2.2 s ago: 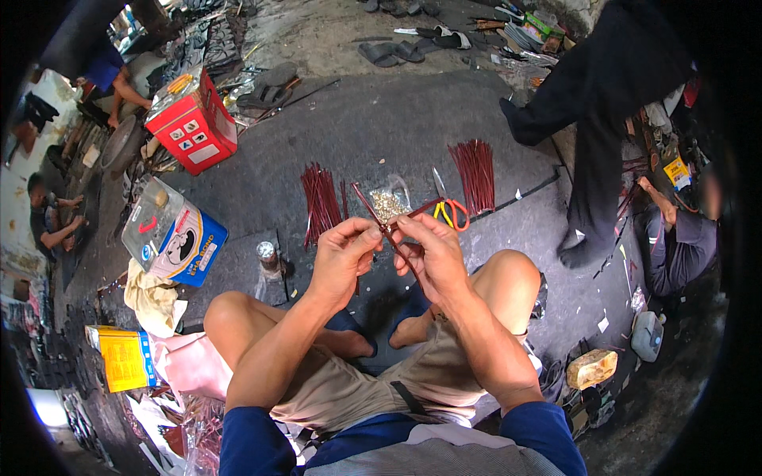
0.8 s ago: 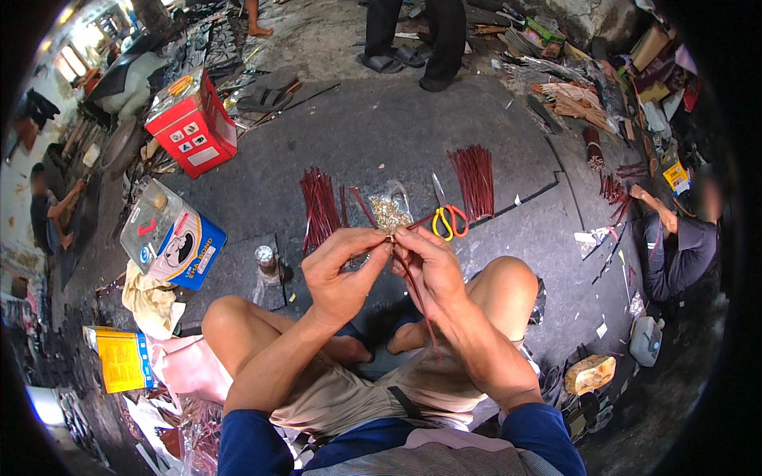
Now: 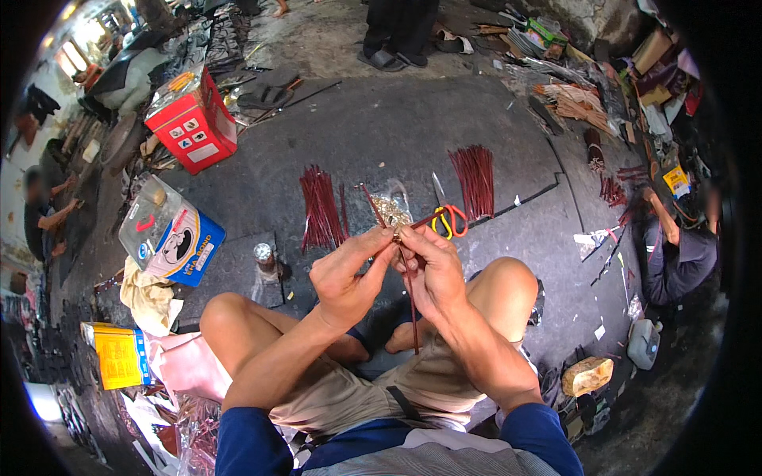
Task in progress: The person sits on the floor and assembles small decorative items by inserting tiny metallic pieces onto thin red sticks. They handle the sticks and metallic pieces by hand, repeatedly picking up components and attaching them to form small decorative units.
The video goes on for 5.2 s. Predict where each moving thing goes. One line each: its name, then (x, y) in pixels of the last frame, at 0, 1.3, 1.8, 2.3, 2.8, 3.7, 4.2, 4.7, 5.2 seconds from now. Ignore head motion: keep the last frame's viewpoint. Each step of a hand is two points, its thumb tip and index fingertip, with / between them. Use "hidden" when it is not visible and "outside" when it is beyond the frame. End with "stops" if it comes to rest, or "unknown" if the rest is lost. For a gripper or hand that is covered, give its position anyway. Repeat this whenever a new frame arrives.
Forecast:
crossed red sticks with metal bead: (396, 236) (393, 233) (390, 236) (391, 243) (386, 242) (376, 237) (379, 231) (376, 235) (373, 234)
left hand: (390, 248)/(387, 233) (392, 241)/(386, 238) (386, 243)/(379, 246) (389, 252)/(385, 248) (381, 249)/(382, 247) (373, 242)/(370, 250) (373, 235)/(370, 233) (371, 240)/(368, 241) (371, 237)/(373, 249)
right hand: (407, 228)/(405, 236) (404, 229)/(406, 241) (401, 242)/(399, 230) (401, 239)/(399, 233) (392, 243)/(387, 236) (386, 240)/(386, 229) (389, 239)/(389, 227) (386, 241)/(385, 234) (384, 242)/(383, 235)

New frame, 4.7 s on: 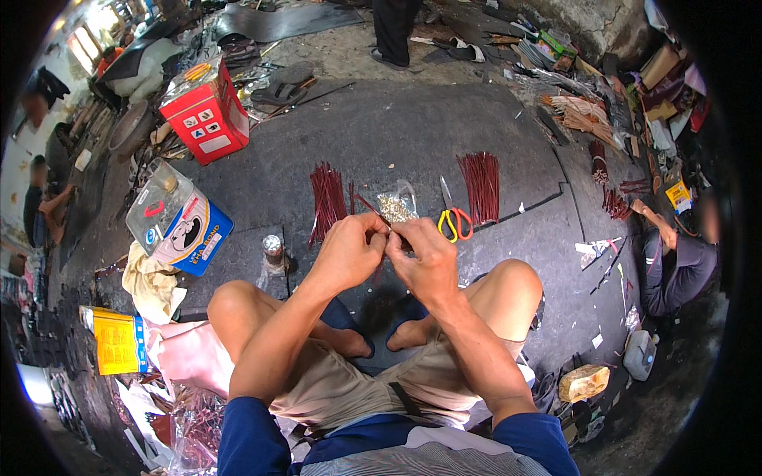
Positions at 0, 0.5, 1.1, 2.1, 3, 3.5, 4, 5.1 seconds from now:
crossed red sticks with metal bead: (389, 230) (386, 228) (389, 221) (398, 240) (372, 269) (380, 275) (376, 274) (380, 287)
left hand: (385, 234)/(381, 235) (384, 232)/(385, 243) (386, 228)/(391, 233) (395, 255)/(395, 251) (370, 276)/(371, 275) (378, 281)/(374, 282) (363, 267)/(369, 267) (376, 295)/(376, 278)
right hand: (399, 236)/(399, 228) (397, 237)/(396, 229) (399, 230)/(398, 223) (409, 245)/(406, 232) (381, 259)/(378, 265) (386, 271)/(385, 278) (386, 271)/(379, 275) (387, 285)/(392, 298)

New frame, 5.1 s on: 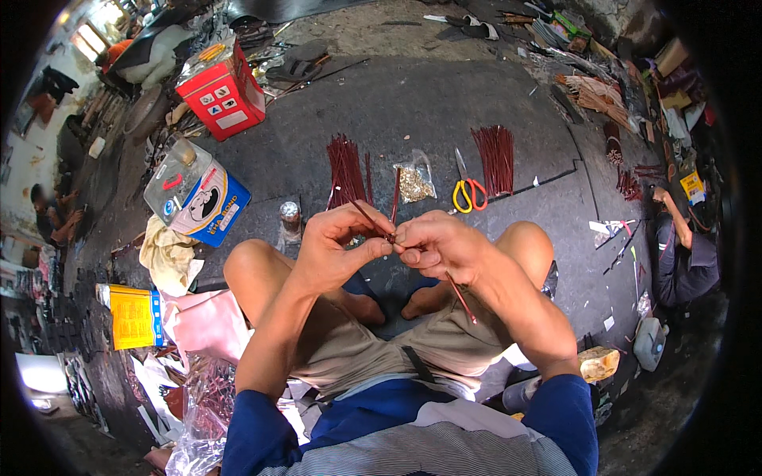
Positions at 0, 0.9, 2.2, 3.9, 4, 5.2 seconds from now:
crossed red sticks with metal bead: (393, 239) (402, 241) (400, 213) (388, 236) (388, 236) (396, 229)
left hand: (389, 246)/(389, 229) (382, 253)/(396, 236) (390, 212)/(393, 217) (377, 224)/(372, 218) (377, 225)/(373, 218) (390, 220)/(392, 227)
right hand: (399, 237)/(405, 251) (409, 240)/(409, 254) (410, 207)/(407, 210) (397, 239)/(391, 241) (399, 238)/(392, 241) (407, 211)/(406, 224)

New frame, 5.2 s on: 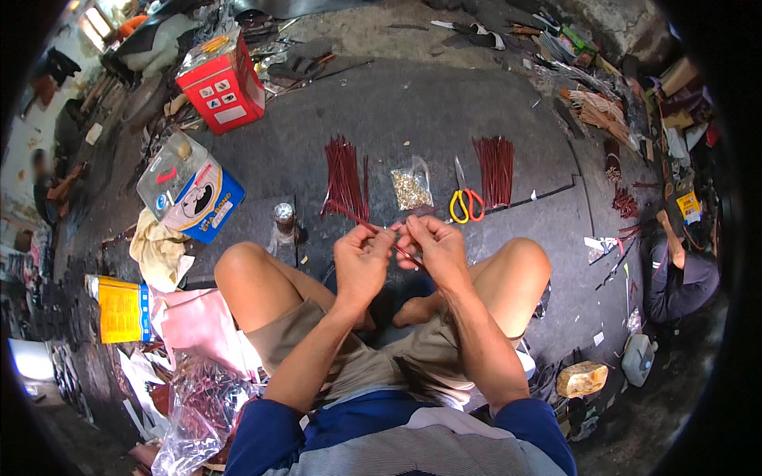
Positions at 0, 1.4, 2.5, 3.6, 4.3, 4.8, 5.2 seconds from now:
crossed red sticks with metal bead: (393, 238) (393, 239) (410, 231) (374, 111) stops
bundle of thin red sticks: (343, 177) (343, 177) (343, 177) (343, 177) (345, 188) (344, 204) (347, 203)
left hand: (388, 230)/(390, 237) (381, 223)/(394, 228) (393, 249)/(397, 261) (370, 201)/(341, 193) (350, 203)/(333, 192) (342, 220)/(334, 221) (347, 224)/(339, 224)
right hand: (407, 221)/(404, 234) (408, 234)/(397, 243) (410, 225)/(410, 236) (415, 117)/(420, 115) (447, 186)/(446, 186) (429, 205)/(430, 206) (422, 211)/(424, 212)

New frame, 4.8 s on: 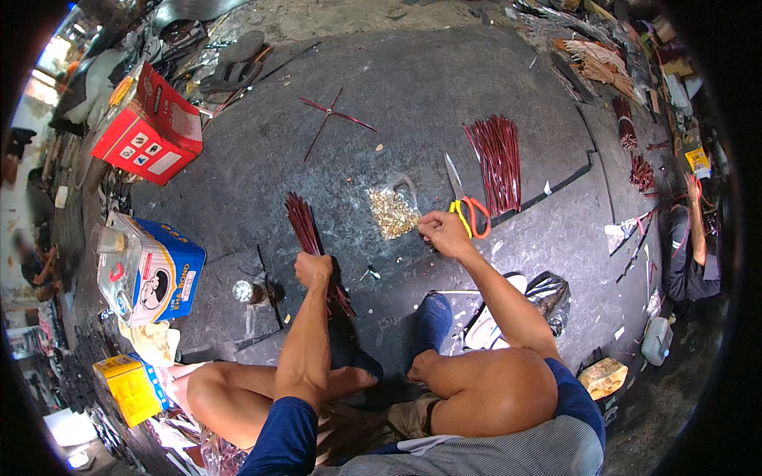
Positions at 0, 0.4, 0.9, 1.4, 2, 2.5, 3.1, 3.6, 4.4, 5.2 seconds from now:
bundle of thin red sticks: (314, 250) (317, 254) (334, 261) (334, 259) (326, 269) stops
thin red stick: hidden hidden hidden hidden hidden hidden hidden (356, 323) (342, 413) (329, 399)
left hand: (319, 260)/(311, 260) (326, 264)/(316, 264) (350, 264)/(336, 266) (347, 265)/(336, 271) (336, 272)/(334, 273) (336, 271)/(334, 270) (333, 259)/(329, 257) (365, 336)/(363, 323) (322, 400)/(336, 396) (328, 353)/(339, 340)
right hand: (420, 227)/(421, 225) (413, 235)/(415, 232) (411, 212)/(410, 207) (401, 214)/(403, 207) (404, 207)/(407, 204) (411, 205)/(413, 204) (384, 234)/(383, 236) (332, 304)/(344, 303) (328, 346)/(342, 332) (342, 368)/(319, 347)

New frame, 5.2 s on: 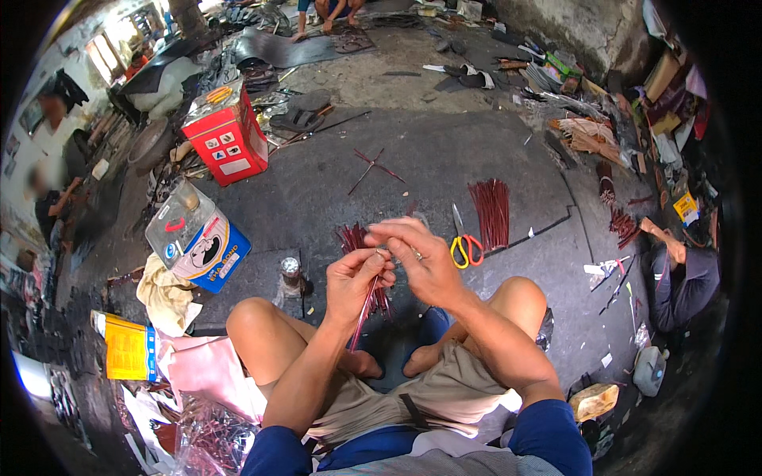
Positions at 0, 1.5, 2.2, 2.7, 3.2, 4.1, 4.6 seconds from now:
thin red stick: (366, 303) (403, 265) (412, 263) (400, 258) (409, 258) (402, 268) (402, 272)
tiny metal bead: (381, 252) (372, 236) (399, 258) (391, 255) (405, 261) (376, 242) (385, 251)
left hand: (376, 257)/(384, 253) (369, 239)/(369, 237) (396, 258)/(398, 256) (388, 256)/(389, 254) (405, 264)/(406, 260) (370, 244)/(371, 235) (379, 253)/(381, 248)
right hand: (390, 249)/(381, 231) (399, 227)/(390, 228) (399, 228)/(394, 219) (398, 238)/(397, 238) (411, 223)/(407, 225) (392, 245)/(385, 238) (398, 232)/(394, 235)

